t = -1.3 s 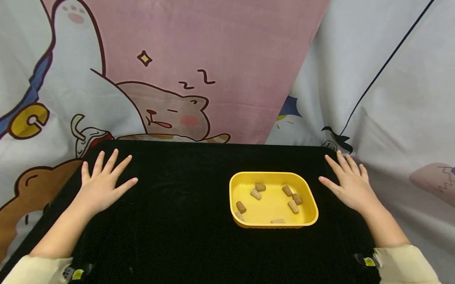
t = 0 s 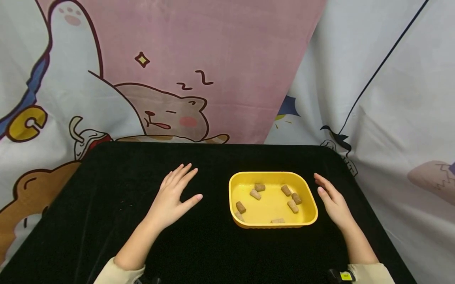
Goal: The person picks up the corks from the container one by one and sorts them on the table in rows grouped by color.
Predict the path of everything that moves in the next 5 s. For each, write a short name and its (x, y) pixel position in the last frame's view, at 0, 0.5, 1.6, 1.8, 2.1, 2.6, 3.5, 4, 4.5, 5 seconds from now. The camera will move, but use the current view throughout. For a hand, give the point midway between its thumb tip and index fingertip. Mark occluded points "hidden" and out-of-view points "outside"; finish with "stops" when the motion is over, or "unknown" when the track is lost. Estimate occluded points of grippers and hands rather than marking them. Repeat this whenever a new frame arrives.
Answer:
light tan cork: (293, 207) (293, 207) (293, 207) (293, 207) (293, 207) (293, 207) (293, 207) (294, 207) (292, 206) (294, 194)
left hand: (204, 183) (231, 189) (276, 190) (283, 191) (291, 194) (298, 199) (297, 203) (299, 203) (298, 202) (298, 190)
right hand: (323, 182) (321, 187) (319, 193) stops

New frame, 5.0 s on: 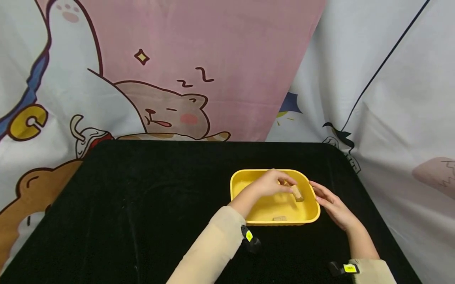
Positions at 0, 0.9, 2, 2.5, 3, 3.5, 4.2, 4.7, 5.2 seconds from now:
light tan cork: (296, 192) (276, 186) (225, 187) (216, 192) stops
left hand: (300, 188) (280, 182) (231, 184) (222, 189) (221, 189) (220, 188) (221, 185) (229, 177) (248, 184)

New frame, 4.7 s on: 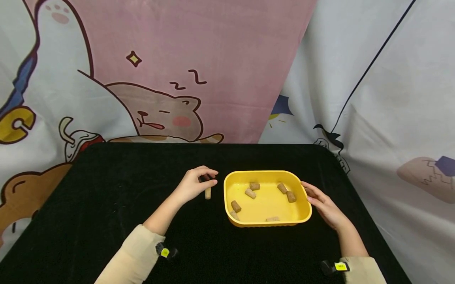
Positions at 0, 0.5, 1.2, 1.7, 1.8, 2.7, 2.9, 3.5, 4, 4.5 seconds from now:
light tan cork: (250, 193) (250, 193) (250, 193) (250, 193) (250, 193) (252, 194) (253, 195) (255, 195) (257, 188) (260, 183)
left hand: (222, 179) (241, 185) (261, 192) (262, 192) (261, 192) (260, 194) (260, 195) (261, 195) (262, 189) (263, 182)

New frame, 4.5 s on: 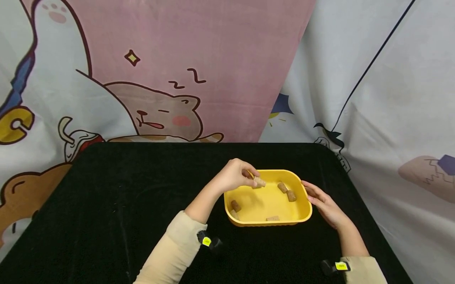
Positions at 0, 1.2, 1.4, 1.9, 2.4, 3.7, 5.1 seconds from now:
light tan cork: (259, 182) (221, 180) (213, 181) (198, 184) (196, 187) stops
left hand: (263, 182) (226, 177) (218, 178) (203, 181) (201, 184) (202, 188) (252, 194)

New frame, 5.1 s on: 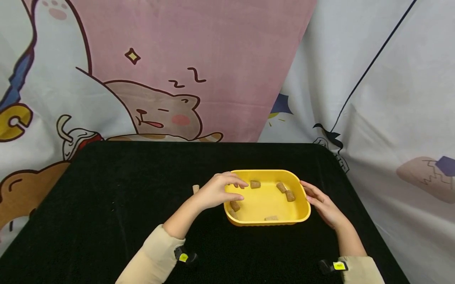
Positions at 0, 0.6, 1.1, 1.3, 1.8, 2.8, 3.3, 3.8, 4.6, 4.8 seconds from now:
light tan cork: (272, 219) (272, 219) (272, 219) (272, 219) (272, 218) (275, 203) (268, 193) (247, 185) (205, 183) (198, 185)
left hand: (251, 194) (269, 207) (276, 216) (277, 219) (278, 220) (282, 204) (274, 194) (253, 187) (210, 185) (203, 187)

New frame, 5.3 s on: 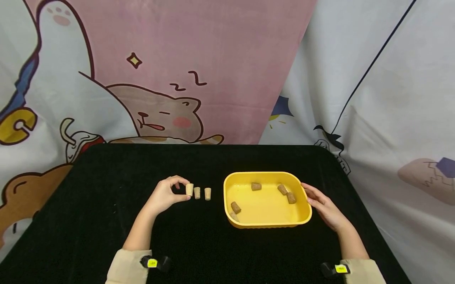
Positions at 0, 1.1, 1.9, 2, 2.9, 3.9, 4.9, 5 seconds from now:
left hand: (194, 192) (191, 196) (193, 185) (195, 184) (240, 193) (241, 212) (239, 217) (239, 218)

